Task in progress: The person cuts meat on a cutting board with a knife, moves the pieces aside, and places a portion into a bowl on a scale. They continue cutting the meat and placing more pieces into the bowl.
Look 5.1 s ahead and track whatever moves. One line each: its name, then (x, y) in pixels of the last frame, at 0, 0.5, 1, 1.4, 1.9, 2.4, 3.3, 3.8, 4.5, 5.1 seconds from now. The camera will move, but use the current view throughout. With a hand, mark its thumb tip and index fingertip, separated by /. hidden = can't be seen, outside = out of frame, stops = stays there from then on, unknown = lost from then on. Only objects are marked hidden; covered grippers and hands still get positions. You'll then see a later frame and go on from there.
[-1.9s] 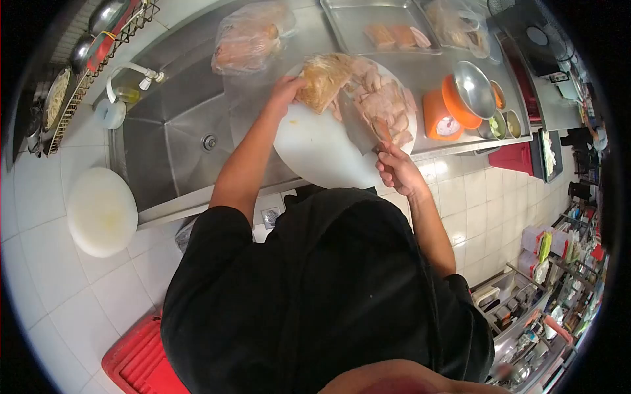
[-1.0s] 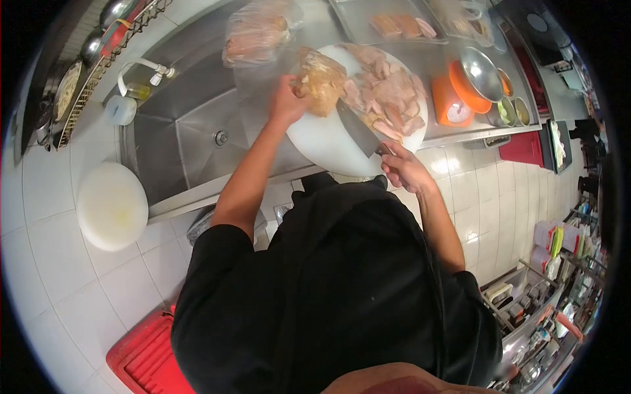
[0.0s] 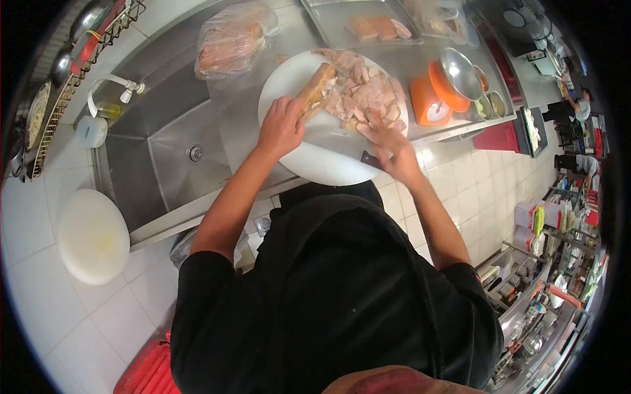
chef's knife with dark wooden handle: (347, 149) (347, 149) (347, 149) (347, 149) (347, 149) (347, 155) (314, 175) (318, 182) (400, 147) (373, 144)
slab of pork belly: (317, 90) (321, 94) (327, 110) (330, 117) (330, 117) (330, 120) (293, 133) (296, 140) (300, 150) (290, 142)
round white cutting board: (332, 120) (332, 120) (332, 120) (332, 120) (332, 120) (325, 124) (300, 132) stops
pile of sliced meat: (367, 95) (363, 85) (363, 85) (363, 85) (363, 85) (347, 98) (336, 118) (349, 124) (346, 123) (336, 122)
left hand: (298, 122)/(301, 99) (304, 125)/(310, 110) (314, 143)/(317, 123) (298, 155)/(286, 137) (278, 156)/(265, 146) (273, 148)/(262, 142) (235, 157)/(226, 151) (245, 149)/(225, 137) (315, 124)/(310, 108) (309, 112)/(308, 105)
right hand: (375, 150)/(372, 136) (315, 47)/(314, 44) (294, 50)/(296, 49) (276, 58)/(277, 53) (371, 55)/(373, 55) (404, 150)/(405, 153) (349, 176)/(346, 184) (324, 195)/(322, 181) (400, 167)/(402, 152) (381, 178)/(383, 164)

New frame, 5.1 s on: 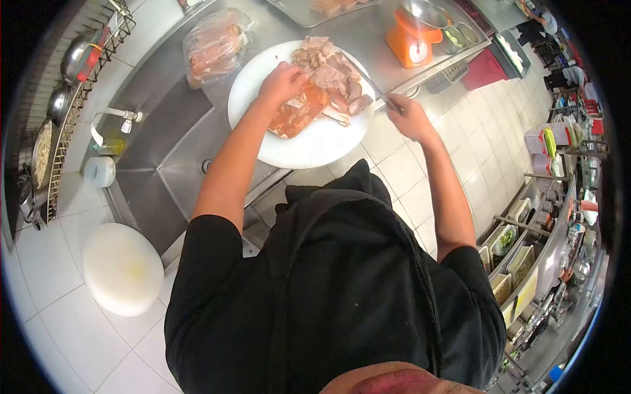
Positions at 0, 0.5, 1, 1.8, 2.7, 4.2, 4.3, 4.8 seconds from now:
chef's knife with dark wooden handle: (373, 86) (368, 136) (353, 115) (311, 108) (277, 128) (273, 120) (272, 119) (263, 114)
slab of pork belly: (298, 109) (289, 128) (283, 132) (276, 137) (277, 144) (276, 147) (275, 147) (270, 144)
pile of sliced meat: (333, 77) (330, 75) (327, 73) (319, 71) stops
left hand: (306, 75)/(303, 72) (291, 90)/(287, 94) (260, 115)/(255, 110) (244, 141)/(243, 137) (261, 148)/(258, 143) (253, 152)/(250, 146) (253, 153)/(250, 147) (253, 148)/(251, 142)
right hand: (391, 110)/(388, 99) (403, 150)/(394, 144) (384, 123)/(374, 118) (325, 122)/(322, 111) (294, 140)/(287, 128) (261, 135)/(259, 127) (259, 141)/(260, 127) (270, 134)/(272, 123)

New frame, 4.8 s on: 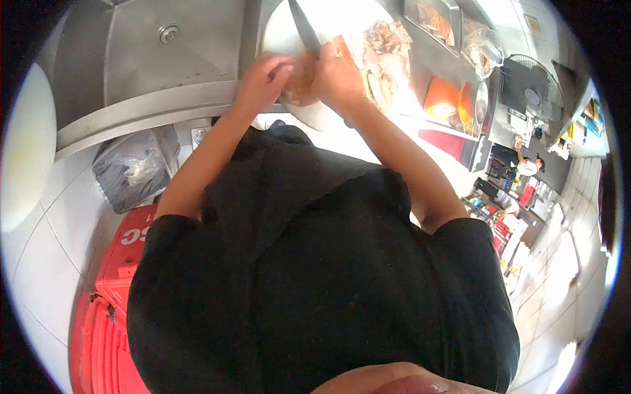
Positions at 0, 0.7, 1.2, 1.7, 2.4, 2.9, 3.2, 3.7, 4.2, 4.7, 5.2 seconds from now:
chef's knife with dark wooden handle: (311, 39) (313, 47) (330, 59) (347, 84) (343, 88) (340, 84) (348, 86) (336, 68) (331, 63) (333, 65) (326, 58)
slab of pork belly: (302, 78) (309, 81) (318, 90) (323, 98) (322, 98) (318, 94) (321, 87) (323, 87) (317, 84) stops
left hand: (288, 68)/(289, 59) (288, 69)/(288, 59) (301, 78)/(300, 69) (306, 84)/(307, 77) (305, 86)/(304, 79) (305, 86)/(304, 81) (308, 84)/(306, 77) (305, 82)/(304, 77) stops
right hand: (315, 72)/(325, 63) (326, 69)/(325, 58) (339, 76)/(349, 71) (357, 100)/(363, 87) (350, 111)/(357, 102) (346, 111)/(354, 101) (346, 108)/(357, 103) (353, 88)/(350, 67) (347, 80)/(350, 74) (341, 85)/(346, 71) (331, 80)/(341, 67)

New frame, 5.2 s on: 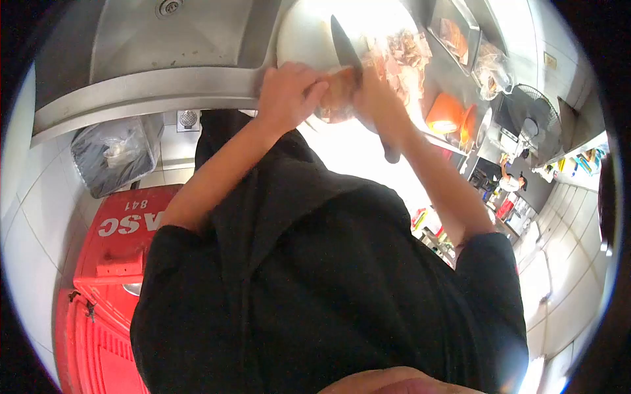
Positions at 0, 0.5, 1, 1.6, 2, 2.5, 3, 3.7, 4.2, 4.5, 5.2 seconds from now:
chef's knife with dark wooden handle: (352, 63) (368, 81) (364, 84) (368, 87) (377, 119) (366, 112) (366, 106) (367, 89) (359, 81) (363, 88) (364, 99)
slab of pork belly: (337, 95) (339, 96) (342, 107) (340, 98) (345, 111) (341, 111) (341, 104) stops
left hand: (322, 86)/(321, 80) (327, 87)/(325, 78) (330, 95)/(325, 88) (331, 97)/(326, 85) (330, 106)/(327, 95) (329, 104)/(327, 90) (335, 103)/(328, 88) (332, 102)/(327, 88) (330, 104)/(324, 92) (330, 103)/(323, 91) (332, 100)/(326, 86)
right hand: (353, 89)/(365, 76) (370, 108)/(386, 75) (360, 104)/(366, 96) (365, 104)/(376, 86) (383, 139)/(390, 122) (373, 140)/(378, 125) (363, 136)/(372, 127) (381, 118)/(378, 108) (368, 120)/(369, 105) (367, 115)/(373, 96) (366, 138)/(370, 123)

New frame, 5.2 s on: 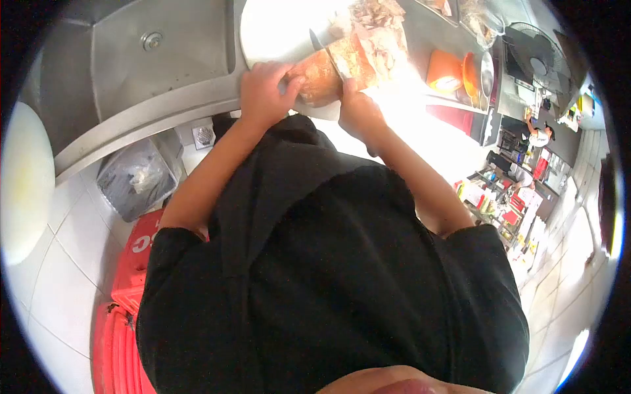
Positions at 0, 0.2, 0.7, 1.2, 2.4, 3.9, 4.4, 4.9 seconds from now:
chef's knife with dark wooden handle: (336, 71) (337, 72) (345, 72) (402, 125) (389, 111) (377, 102) (383, 106) (371, 107)
slab of pork belly: (317, 78) (315, 80) (316, 80) (316, 80) (316, 80) (327, 79) (338, 80) (339, 80)
cut chunk of pork belly: (351, 60) (351, 60) (350, 40) (320, 1) stops
left hand: (301, 80)/(292, 69) (299, 83)/(291, 74) (286, 111)/(276, 100) (287, 156)/(279, 150) (303, 39)/(301, 21) (309, 91)/(301, 75) (326, 98)/(319, 71) (334, 72)/(329, 51)
right hand: (350, 107)/(351, 92) (344, 103)/(350, 91) (362, 93)/(361, 78) (411, 140)/(410, 130) (397, 133)/(394, 120) (380, 127)/(379, 114) (386, 129)/(384, 116) (378, 121)/(381, 116)

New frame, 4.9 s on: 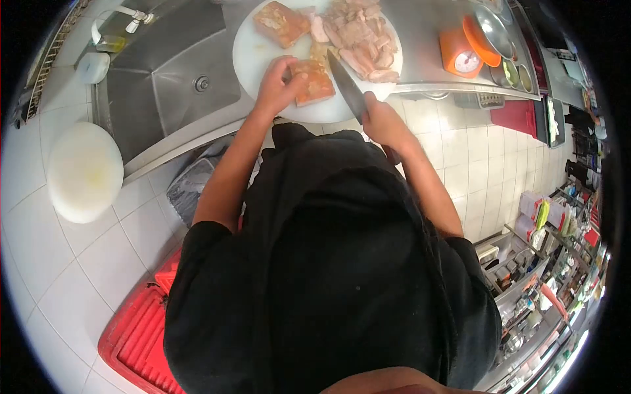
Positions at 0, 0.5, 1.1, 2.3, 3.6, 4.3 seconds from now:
chef's knife with dark wooden handle: (354, 98) (358, 92) (339, 79) (325, 71) (326, 75) (344, 69)
left hand: (304, 76)/(296, 61) (305, 80)/(294, 65) (307, 80)/(303, 65) (301, 80)/(301, 68) (260, 204)/(254, 198) (288, 238)/(282, 231)
right hand: (365, 111)/(370, 106) (369, 108)/(375, 103) (353, 91)/(356, 86) (336, 98)/(340, 86) (347, 99)/(343, 84) (349, 86)/(349, 71)

